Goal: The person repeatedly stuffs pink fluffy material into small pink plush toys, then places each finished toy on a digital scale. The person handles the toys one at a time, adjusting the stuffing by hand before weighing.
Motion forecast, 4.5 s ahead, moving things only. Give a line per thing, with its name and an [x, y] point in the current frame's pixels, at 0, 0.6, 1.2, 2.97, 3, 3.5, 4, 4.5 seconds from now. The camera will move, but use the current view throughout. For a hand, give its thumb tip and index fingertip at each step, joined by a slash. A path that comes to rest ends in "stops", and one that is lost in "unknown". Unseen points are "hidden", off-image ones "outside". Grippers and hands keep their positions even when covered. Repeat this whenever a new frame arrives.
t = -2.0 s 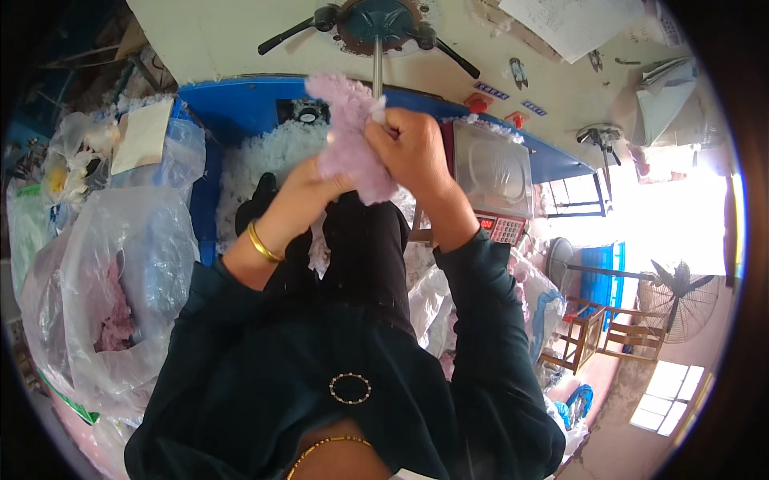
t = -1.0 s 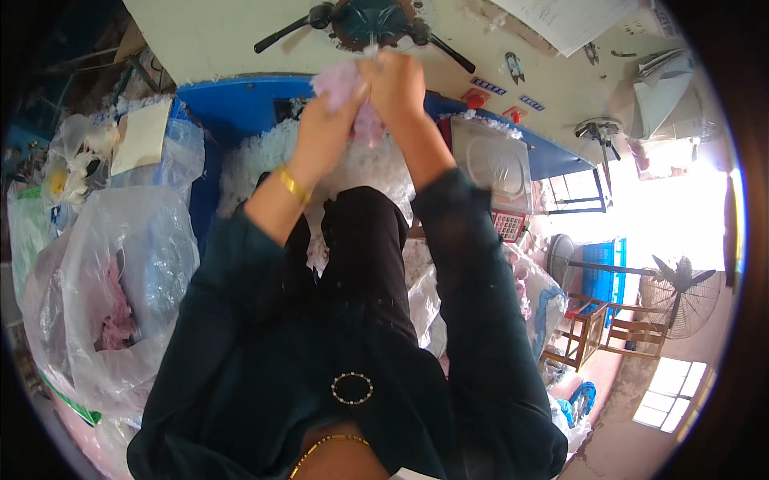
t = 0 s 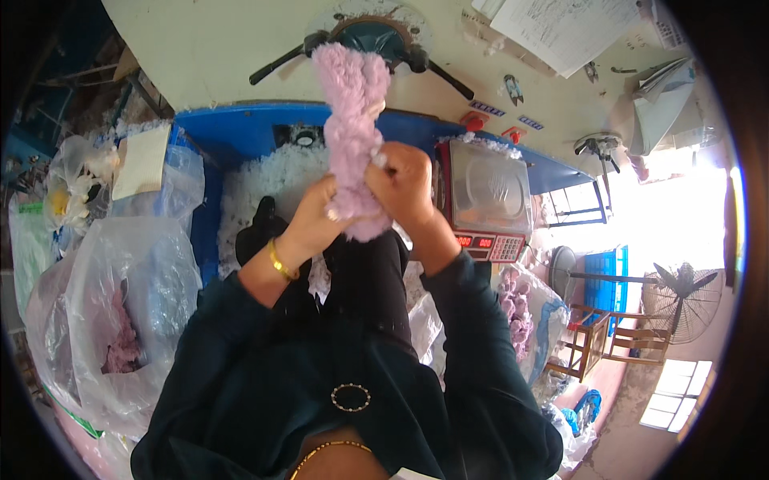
pink plush bunny toy: [353, 144] [351, 117] [385, 152] [449, 180] [472, 184] [493, 197] [406, 189] [392, 147]
left hand: [367, 203]/[368, 176] [354, 164]/[362, 141] [381, 141]/[397, 149] [316, 224]/[324, 206] [309, 222]/[319, 209] [274, 249]/[281, 248] [336, 286]/[332, 262] [394, 205]/[363, 144]
right hand: [368, 166]/[380, 171] [361, 127]/[377, 140] [414, 131]/[408, 139] [446, 201]/[450, 182] [470, 189]/[470, 184] [549, 206]/[543, 217] [408, 235]/[416, 192] [372, 200]/[396, 151]

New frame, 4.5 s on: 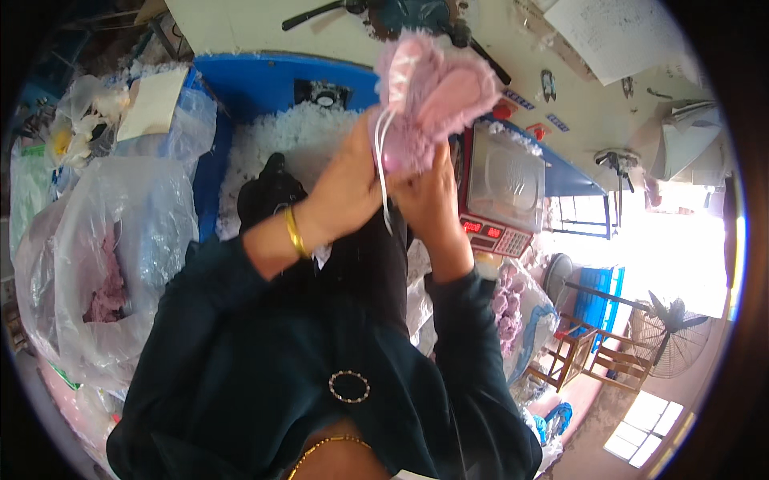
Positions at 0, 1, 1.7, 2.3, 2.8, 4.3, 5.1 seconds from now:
pink plush bunny toy: hidden [116, 238] [351, 225] [385, 220] [372, 84] [406, 111] [371, 125]
left hand: [417, 170]/[392, 101] [138, 240]/[128, 237] [323, 211]/[347, 197] [360, 202]/[367, 185] [384, 92]/[394, 88] [375, 155]/[365, 129] [367, 101]/[390, 108]
right hand: [392, 163]/[425, 116] [495, 263]/[499, 246] [357, 235]/[364, 202] [398, 227]/[393, 196] [393, 107]/[420, 88] [406, 93]/[403, 91] [382, 134]/[399, 142]

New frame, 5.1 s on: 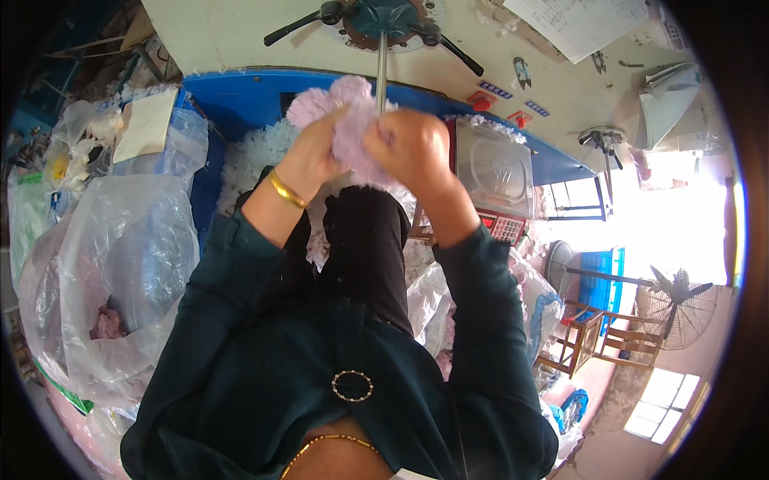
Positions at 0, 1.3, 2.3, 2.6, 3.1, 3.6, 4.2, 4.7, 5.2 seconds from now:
pink plush bunny toy: [353, 130] [351, 93] [354, 117] [355, 119] [364, 107] [356, 131] [356, 99] [372, 105] [373, 112]
left hand: [348, 108]/[370, 113] [364, 103]/[355, 119] [376, 144]/[353, 120] [380, 148]/[357, 126] [367, 105]/[367, 108] [326, 114]/[364, 117] [374, 150]/[377, 134] [358, 154]/[351, 143] [373, 114]/[353, 90]
right hand: [364, 136]/[381, 142] [363, 62]/[374, 75] [366, 69]/[374, 82] [364, 79]/[379, 99] [376, 74]/[386, 93] [371, 100]/[391, 120] [365, 117]/[377, 118] [355, 113]/[367, 102] [377, 82]/[373, 74]

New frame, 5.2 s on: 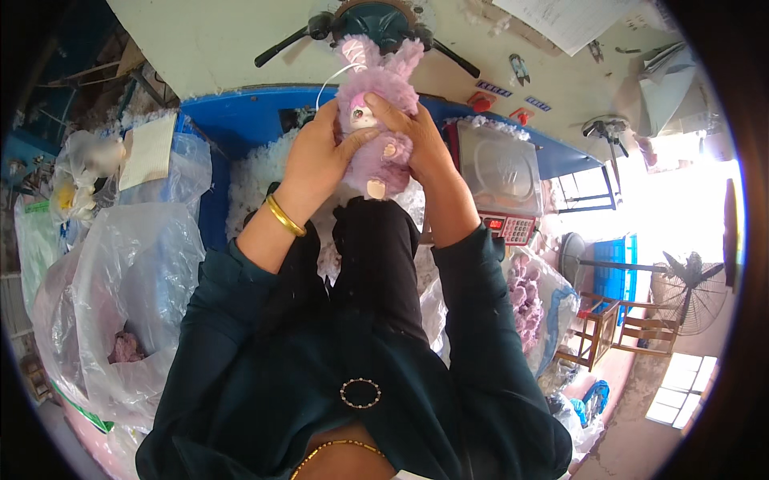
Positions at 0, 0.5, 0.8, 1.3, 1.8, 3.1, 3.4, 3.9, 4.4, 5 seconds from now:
pink plush bunny toy: [376, 120] [376, 132] [378, 126] [374, 130] [372, 116] [502, 179] [504, 182] [541, 265] hidden hidden
pink plush bunny toy: hidden hidden hidden hidden hidden hidden hidden hidden [145, 276] [254, 223]
left hand: [374, 126]/[352, 102] [373, 150]/[348, 124] [392, 167]/[375, 128] [379, 172]/[366, 121] [370, 139]/[353, 101] [135, 278]/[133, 276] [112, 279]/[105, 275] [109, 290]/[100, 290] [152, 273]/[142, 271] [228, 195]/[249, 187]
right hand: [374, 94]/[370, 85] [372, 122]/[376, 98] [374, 165]/[386, 112] [362, 165]/[377, 125] [356, 111]/[369, 90] [557, 204]/[552, 217] [520, 161]/[520, 168] [526, 276]/[540, 261] [431, 217]/[430, 197] [309, 232]/[287, 221]

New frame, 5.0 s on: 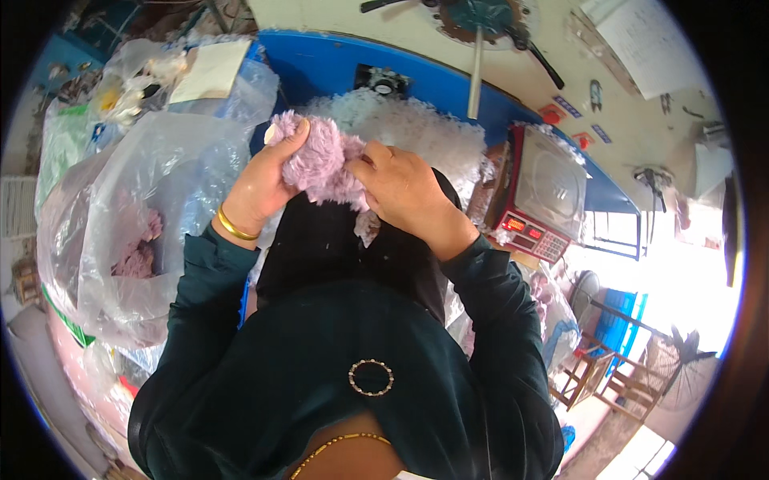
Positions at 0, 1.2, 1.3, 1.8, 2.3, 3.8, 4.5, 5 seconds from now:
pink plush bunny toy: [320, 162] [423, 178] [424, 178] [454, 114] [456, 101] [445, 145] [460, 81] [448, 103]
left hand: [303, 126]/[325, 125] [405, 198]/[420, 179] [404, 197]/[417, 178] [445, 100]/[443, 96] [449, 64]/[454, 79] [425, 113]/[433, 110] [469, 132]/[454, 114] [442, 101]/[449, 110]
right hand: [372, 187]/[354, 170] [424, 202]/[420, 168] [425, 204]/[419, 168] [471, 127]/[475, 112] [485, 47]/[497, 44] [469, 147]/[441, 129] [469, 66]/[481, 72] [461, 73]/[470, 83]

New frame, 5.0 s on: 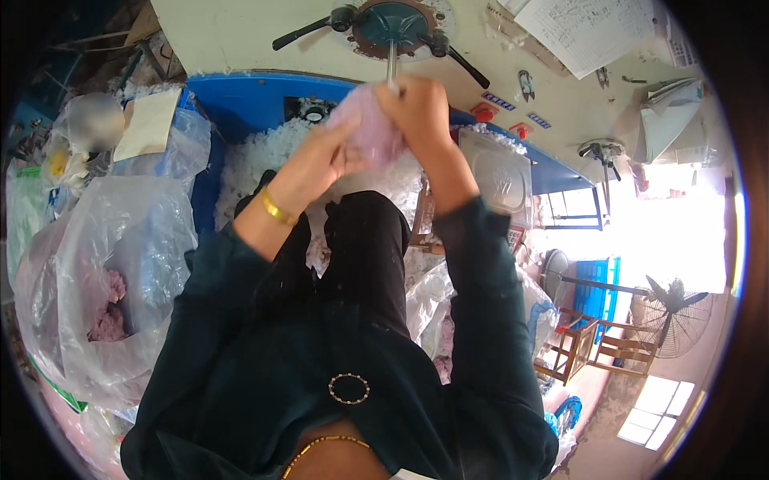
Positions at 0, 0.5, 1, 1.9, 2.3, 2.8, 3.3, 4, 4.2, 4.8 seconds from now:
pink plush bunny toy: [367, 126] [361, 144] [364, 141] [366, 98] [385, 135] [362, 101] [376, 111] [374, 102] [365, 126] [455, 167]
left hand: [358, 126]/[369, 133] [387, 174]/[376, 165] [364, 149]/[374, 134] [370, 141]/[372, 117] [370, 122]/[388, 125] [391, 136]/[397, 129] [386, 136]/[387, 116] [379, 106]/[364, 95] [360, 151]/[349, 118] [347, 225]/[358, 194]
right hand: [376, 92]/[388, 100] [376, 106]/[390, 114] [382, 108]/[390, 115] [379, 104]/[388, 114] [410, 125]/[409, 129] [369, 138]/[392, 103] [378, 135]/[401, 106] [388, 67]/[388, 77] [355, 123]/[379, 111] [451, 177]/[459, 155]

